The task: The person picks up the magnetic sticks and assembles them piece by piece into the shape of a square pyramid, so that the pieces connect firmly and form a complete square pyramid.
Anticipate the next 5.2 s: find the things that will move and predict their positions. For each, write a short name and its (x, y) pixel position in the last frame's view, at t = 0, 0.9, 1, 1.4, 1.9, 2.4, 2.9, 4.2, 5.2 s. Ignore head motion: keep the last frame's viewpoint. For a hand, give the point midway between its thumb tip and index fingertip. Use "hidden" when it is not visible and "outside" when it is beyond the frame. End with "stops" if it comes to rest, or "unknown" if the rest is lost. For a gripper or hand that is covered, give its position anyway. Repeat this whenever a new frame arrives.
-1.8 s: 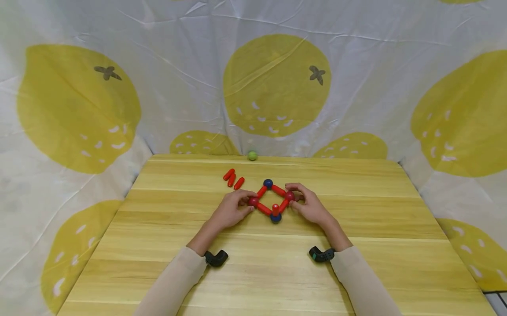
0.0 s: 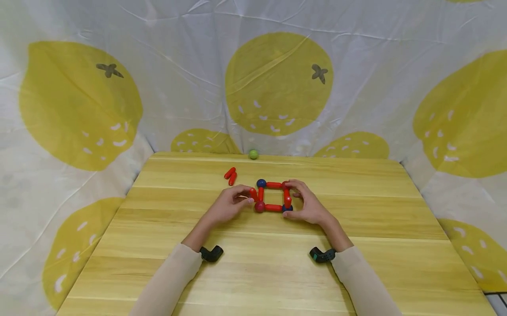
red magnetic stick: (254, 196) (265, 202) (266, 202) (274, 208) (286, 201) (286, 199) (286, 199) (290, 192) (287, 177)
red magnetic stick: (233, 179) (233, 179) (233, 179) (233, 179) (233, 179) (232, 180) (238, 180) (261, 198) (286, 199)
left hand: (249, 197) (250, 194) (248, 193) (250, 200) (255, 208) (233, 181) (231, 179) (251, 197) (256, 203)

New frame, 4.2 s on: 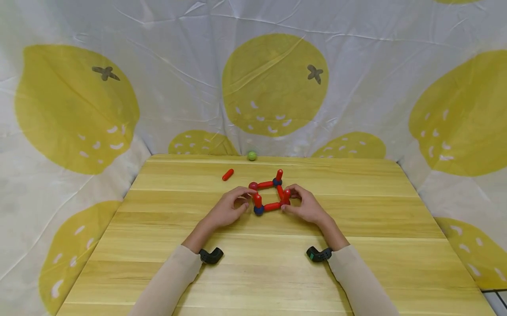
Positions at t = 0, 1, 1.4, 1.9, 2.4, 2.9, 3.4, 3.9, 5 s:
red magnetic stick: (287, 196) (284, 180) stops
red magnetic stick: (258, 201) (283, 202) (282, 203) (282, 203) (282, 203) (282, 203) (282, 203) (283, 202) (277, 197)
red magnetic stick: (227, 175) (227, 175) (227, 175) (227, 173) (239, 183) (255, 197) (255, 201) (255, 201) (261, 196)
left hand: (247, 200) (252, 206) (233, 185) (223, 173) (234, 184) (249, 199) (249, 202) (251, 203) (256, 197)

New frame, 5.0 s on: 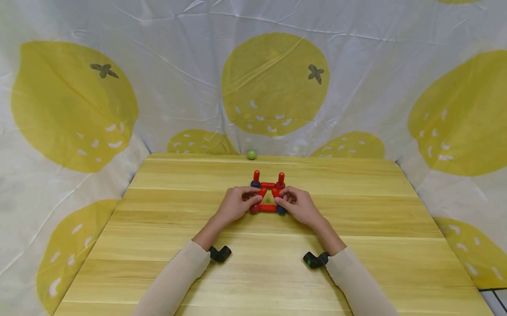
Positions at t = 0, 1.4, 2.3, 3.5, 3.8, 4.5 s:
green magnetic ball: (251, 154) (251, 154) (251, 154) (245, 168) (249, 171) (270, 182)
left hand: (256, 195) (256, 191) (247, 170) (245, 168) (250, 171) (269, 183)

